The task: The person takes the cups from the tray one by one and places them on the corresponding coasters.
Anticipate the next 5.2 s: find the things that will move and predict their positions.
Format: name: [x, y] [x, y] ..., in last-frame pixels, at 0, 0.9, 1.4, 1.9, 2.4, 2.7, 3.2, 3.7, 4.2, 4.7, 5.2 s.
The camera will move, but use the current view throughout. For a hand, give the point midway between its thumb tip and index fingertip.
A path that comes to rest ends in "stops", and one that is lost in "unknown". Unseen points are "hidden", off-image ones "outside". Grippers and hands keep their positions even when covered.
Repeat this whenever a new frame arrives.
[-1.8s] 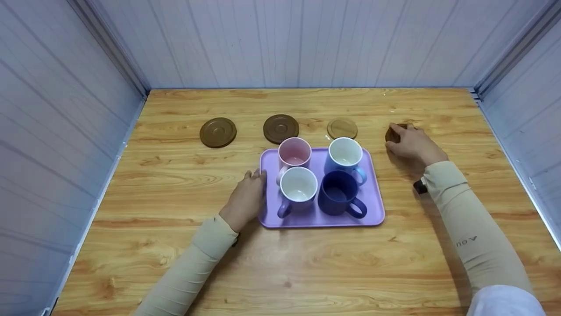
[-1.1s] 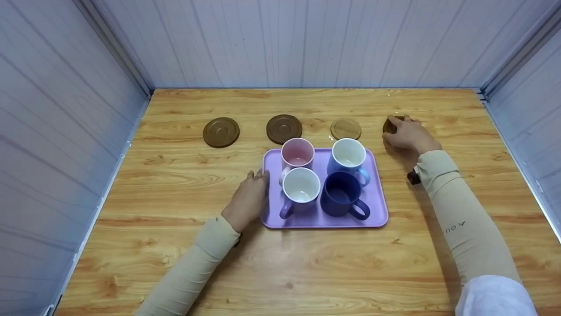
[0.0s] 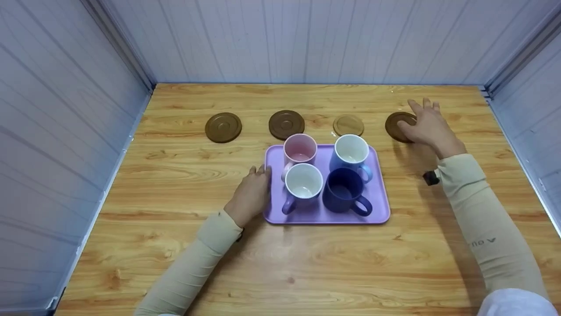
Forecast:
left hand: [266, 172] [266, 173] [266, 172] [266, 173] [267, 172] [266, 173] [266, 173] [268, 170] [275, 162] [285, 168] [288, 170]
right hand: [401, 108] [386, 147] [374, 169] [370, 175] stops

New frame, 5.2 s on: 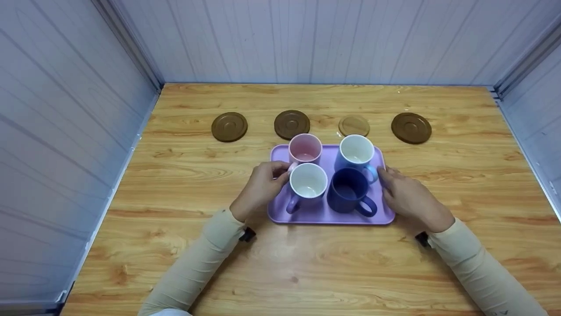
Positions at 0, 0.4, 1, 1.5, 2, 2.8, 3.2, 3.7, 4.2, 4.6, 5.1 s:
pink mug: [305, 154] [305, 153] [304, 152] [294, 143] [261, 107] [222, 99] [220, 107] [223, 113] stops
left hand: [293, 170] [291, 172] [289, 170] [279, 162] [247, 130] [210, 117] [213, 124] [216, 128] [217, 129] [216, 128] [208, 118]

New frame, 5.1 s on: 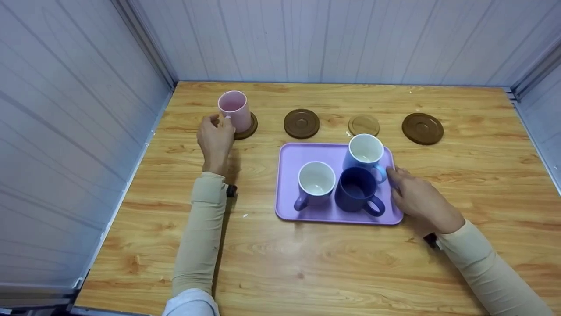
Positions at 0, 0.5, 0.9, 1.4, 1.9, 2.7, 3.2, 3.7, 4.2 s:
purple mug with white interior: [316, 183] [316, 183] [316, 183] [316, 183] [316, 183] [315, 183] [316, 182] [311, 156] [311, 109]
left hand: [219, 115] [220, 105] [237, 121] [278, 175] [299, 198] [302, 204] [300, 200] [295, 173] [294, 126]

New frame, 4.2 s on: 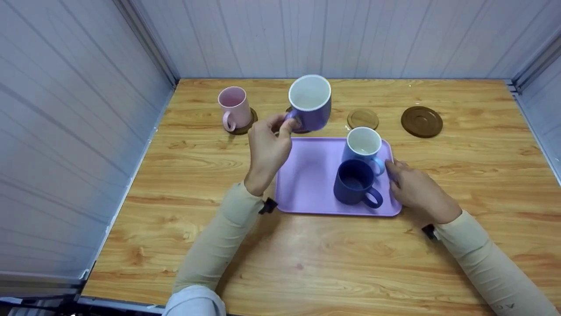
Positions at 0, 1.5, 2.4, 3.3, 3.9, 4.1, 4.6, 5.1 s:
purple mug with white interior: [309, 103] [303, 80] [300, 100] [301, 103] stops
left hand: [292, 120] [293, 91] [295, 109] [299, 116] [300, 116] [300, 115] [293, 106] [292, 101]

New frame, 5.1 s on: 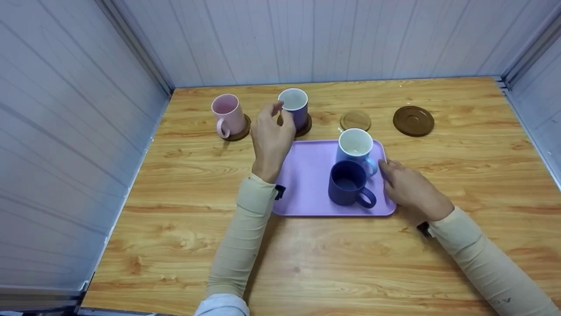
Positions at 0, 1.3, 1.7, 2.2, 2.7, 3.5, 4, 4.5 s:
left hand: [282, 105] [279, 165] [277, 173] stops
right hand: [379, 167] [379, 167] [380, 168] [380, 167] [379, 168] [372, 163] [367, 167] [367, 169]

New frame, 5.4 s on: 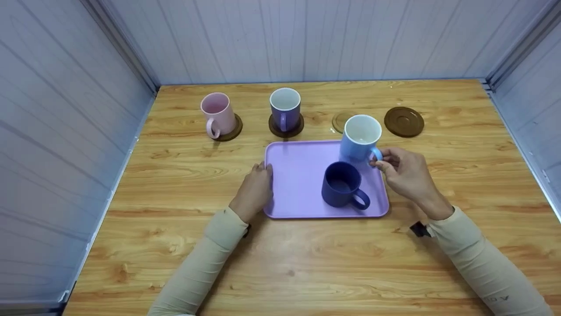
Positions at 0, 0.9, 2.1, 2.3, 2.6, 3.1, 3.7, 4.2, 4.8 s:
light blue mug with white interior: [360, 138] [372, 89] [353, 107] stops
right hand: [373, 159] [373, 111] [350, 126] [349, 126] [349, 126] [348, 127] [347, 126] [362, 118] [366, 128]

